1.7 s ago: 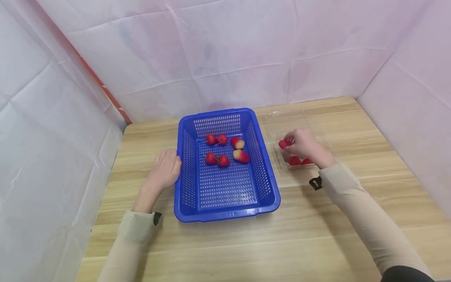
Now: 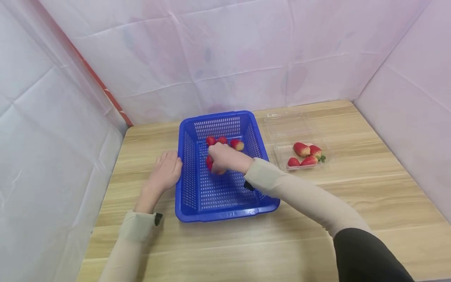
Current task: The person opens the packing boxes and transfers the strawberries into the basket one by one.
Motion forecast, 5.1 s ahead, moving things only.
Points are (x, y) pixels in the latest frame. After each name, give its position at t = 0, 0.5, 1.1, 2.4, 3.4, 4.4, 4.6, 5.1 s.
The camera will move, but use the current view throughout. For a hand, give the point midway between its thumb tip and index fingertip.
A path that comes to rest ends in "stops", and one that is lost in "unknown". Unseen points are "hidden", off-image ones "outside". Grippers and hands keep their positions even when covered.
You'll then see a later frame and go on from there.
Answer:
red strawberry with pale yellow end: (210, 164) (212, 171) (215, 180) stops
red strawberry with pale yellow end: (302, 149) (302, 149) (302, 149) (302, 149) (294, 148) (280, 136) (272, 133) (247, 145)
right hand: (219, 167) (214, 174) (214, 171) (302, 136) (304, 150) (287, 134) (278, 133) (252, 145)

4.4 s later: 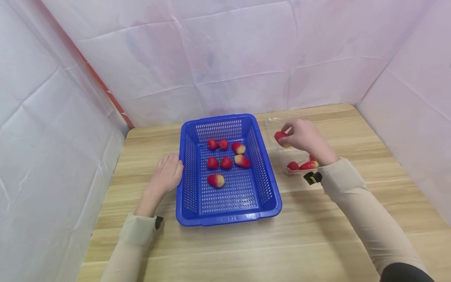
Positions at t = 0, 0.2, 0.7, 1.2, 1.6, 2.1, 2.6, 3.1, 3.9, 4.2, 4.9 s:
red strawberry with pale yellow end: (282, 139) (274, 136) (249, 148) (231, 161) (229, 169) (235, 180) stops
right hand: (289, 138) (280, 136) (254, 148) (237, 163) (239, 173) (239, 178) (240, 177) (240, 177) (267, 143) (292, 141) (301, 167)

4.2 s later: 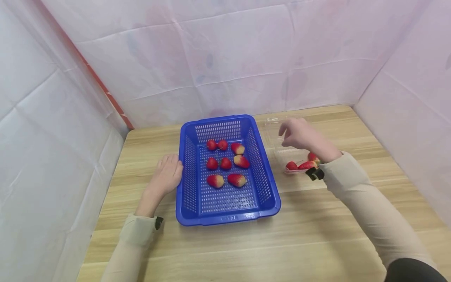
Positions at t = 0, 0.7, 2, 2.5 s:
small round red strawberry: (291, 166) (288, 164) (287, 152) (262, 150)
right hand: (290, 141) (299, 167) (295, 155) (269, 153)

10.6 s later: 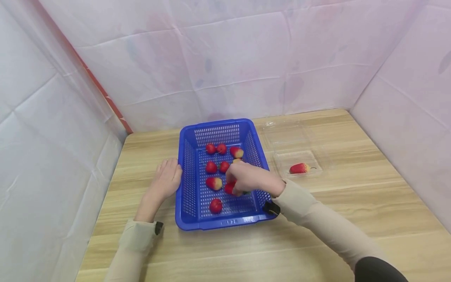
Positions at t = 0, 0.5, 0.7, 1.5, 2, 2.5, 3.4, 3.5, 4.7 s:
large strawberry with green leaves: (234, 189) (235, 195) (237, 200) stops
right hand: (238, 192) (240, 195) (240, 200) (239, 203) (232, 188) (249, 162) (305, 162) stops

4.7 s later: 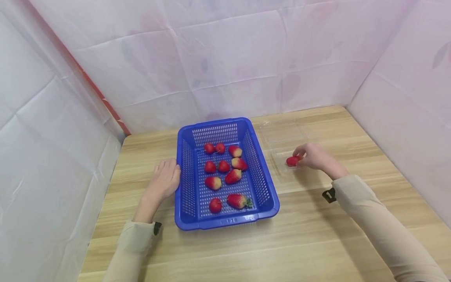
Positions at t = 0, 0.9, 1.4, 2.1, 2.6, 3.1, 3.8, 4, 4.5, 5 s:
long red and yellow strawberry: (294, 161) (286, 132) (247, 147) (233, 180) (235, 189) stops
right hand: (305, 162) (293, 133) (254, 149) (243, 181) (238, 186) (237, 184) (288, 142) (303, 152) (296, 167) (285, 156)

